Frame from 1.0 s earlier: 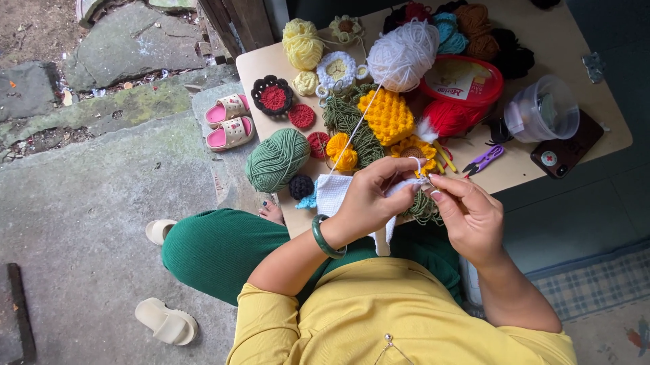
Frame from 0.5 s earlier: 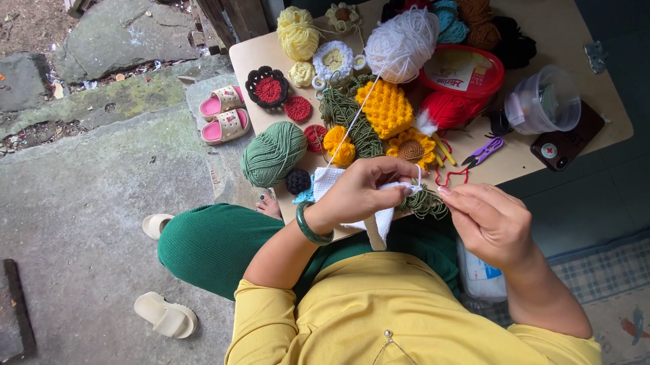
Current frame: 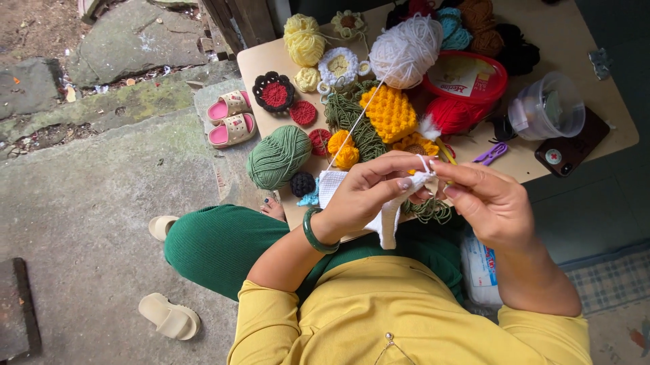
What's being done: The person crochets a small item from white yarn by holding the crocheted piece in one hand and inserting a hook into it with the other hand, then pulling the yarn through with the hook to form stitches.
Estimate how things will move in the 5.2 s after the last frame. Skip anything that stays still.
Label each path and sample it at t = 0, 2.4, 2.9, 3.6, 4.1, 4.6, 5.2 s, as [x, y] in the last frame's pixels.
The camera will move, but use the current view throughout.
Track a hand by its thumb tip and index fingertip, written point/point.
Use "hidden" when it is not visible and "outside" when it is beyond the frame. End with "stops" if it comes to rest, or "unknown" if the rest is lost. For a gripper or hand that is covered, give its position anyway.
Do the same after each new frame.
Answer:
white crocheted piece with strap: [384, 211] hidden [405, 186] [420, 205] [374, 209] [374, 200] [374, 208]
yellow-handled crochet hook: [448, 180] hidden [478, 68] [576, 96] [428, 102] [407, 112] [408, 118]
left hand: [408, 182]/[426, 165] [366, 25]/outside [427, 137]/[432, 119] [422, 228]/[408, 189] [389, 125]/[391, 114] [391, 110]/[387, 107] [378, 91]/[380, 97]

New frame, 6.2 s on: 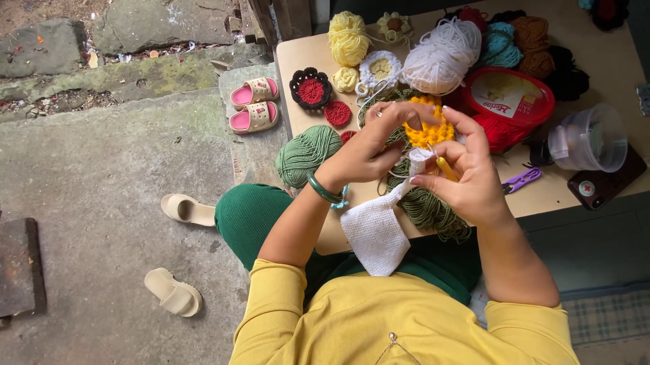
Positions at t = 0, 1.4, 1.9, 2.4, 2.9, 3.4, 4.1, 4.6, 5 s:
yellow-handled crochet hook: [444, 165] [450, 134] [456, 143] [462, 150] [461, 155] [464, 162] [465, 163] [463, 165] [459, 165]
left hand: [404, 143]/[425, 128] [433, 135]/[432, 102] [431, 152]/[439, 121] [432, 155]/[444, 126] [434, 159]/[447, 128] [434, 163]/[445, 135] [438, 155]/[448, 138] [448, 153]/[455, 136] [446, 156]/[451, 130]
right hand: [412, 182]/[448, 110] [445, 140]/[463, 99] [457, 145]/[456, 129] [459, 158]/[456, 143] [478, 165]/[453, 151] [496, 173]/[453, 154] [477, 172]/[452, 153] [460, 168]/[451, 150] [459, 167]/[454, 149]

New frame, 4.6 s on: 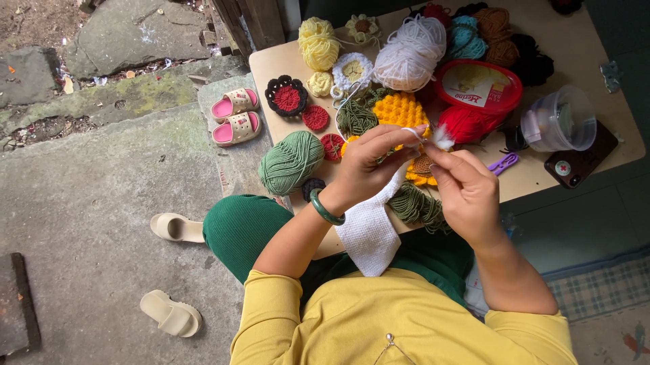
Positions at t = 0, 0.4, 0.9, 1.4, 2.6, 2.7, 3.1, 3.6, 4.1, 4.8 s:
yellow-handled crochet hook: [439, 160] [434, 161] [431, 168] [436, 164] [444, 180] [441, 179] [441, 178] [454, 177] [455, 189] [452, 189]
left hand: [422, 150]/[426, 134] [421, 153]/[421, 128] [422, 158]/[425, 140] [418, 162]/[420, 128] [425, 175]/[435, 146] [425, 173]/[437, 147] [432, 174]/[427, 122] [428, 178]/[429, 126] [417, 184]/[434, 147] [424, 192]/[442, 154]
right hand: [436, 164]/[425, 147] [435, 163]/[428, 146] [433, 166]/[431, 147] [434, 168]/[425, 152] [444, 183]/[435, 161] [442, 181]/[434, 160] [443, 177]/[441, 157] [452, 181]/[450, 171] [458, 197]/[454, 188] [463, 199]/[441, 184]

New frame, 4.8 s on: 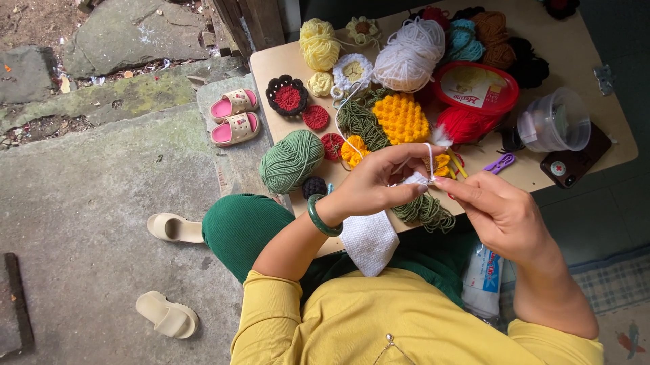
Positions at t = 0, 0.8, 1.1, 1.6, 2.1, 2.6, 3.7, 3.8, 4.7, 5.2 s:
white crocheted piece with strap: [371, 229] [377, 244] [376, 236] [373, 228] [376, 238] [374, 228] [376, 233] [378, 233] [383, 237] [383, 239]
left hand: [423, 190]/[441, 152] [437, 178]/[443, 151] [438, 178]/[436, 136] [424, 175]/[431, 140] [429, 180]/[445, 159] [428, 175]/[433, 144] [427, 183]/[442, 164] [425, 183]/[441, 163] [433, 175]/[444, 163] [438, 177]/[445, 157]
right hand: [461, 197]/[440, 182] [449, 184]/[437, 166] [446, 180]/[443, 166] [463, 186]/[439, 171] [450, 186]/[444, 172] [452, 182]/[453, 174] [461, 206]/[445, 187] [464, 205]/[444, 187] [459, 191]/[442, 175] [448, 191]/[445, 170]

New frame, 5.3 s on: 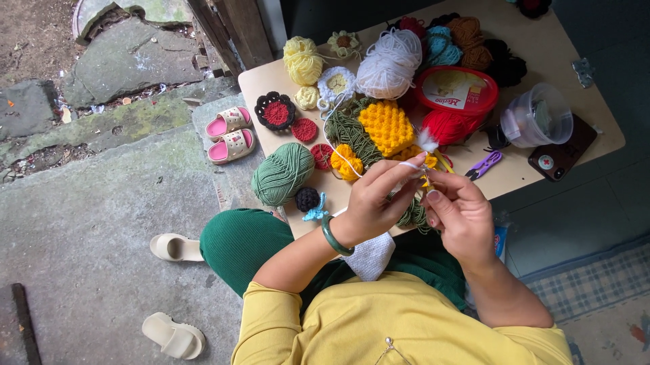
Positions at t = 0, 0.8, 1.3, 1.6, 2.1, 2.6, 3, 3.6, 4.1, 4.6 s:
white crocheted piece with strap: [371, 245] [367, 238] [368, 248] [367, 236] [364, 232] [365, 238] [367, 238] [371, 242] stops
right hand: [432, 193]/[428, 176] [440, 196]/[422, 180] [440, 189]/[435, 176] [434, 183]/[437, 170] [441, 192]/[435, 189] [441, 196]/[431, 179] [444, 199]/[426, 185] [437, 195]/[426, 180] [432, 193]/[427, 175] [431, 190]/[429, 172]

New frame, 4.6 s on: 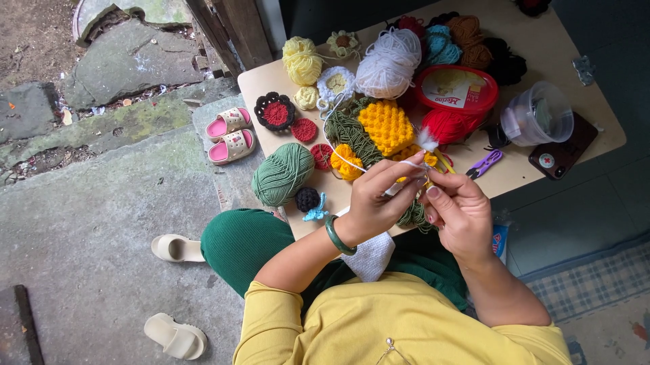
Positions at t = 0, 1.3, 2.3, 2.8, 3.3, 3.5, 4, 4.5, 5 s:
white crocheted piece with strap: [371, 245] [371, 251] [367, 236] [370, 235] [372, 238] [373, 243] [371, 246] [360, 235] [357, 236]
yellow-handled crochet hook: [431, 187] [438, 191] [448, 202] [452, 185] [453, 171] [452, 174] [444, 169] [427, 164] [428, 175]
left hand: [423, 178]/[424, 157] [428, 183]/[427, 154] [415, 194]/[424, 175] [426, 182]/[435, 162] [422, 177]/[427, 153] [421, 174]/[426, 150] [428, 171]/[429, 145] [409, 163]/[407, 138] [402, 170]/[406, 155]
right hand: [430, 190]/[428, 173] [441, 189]/[436, 171] [450, 200]/[442, 189] [451, 192]/[440, 174] [454, 191]/[435, 178] [451, 187]/[432, 175] [434, 187]/[431, 167] [425, 171]/[416, 158] [429, 182]/[414, 161]

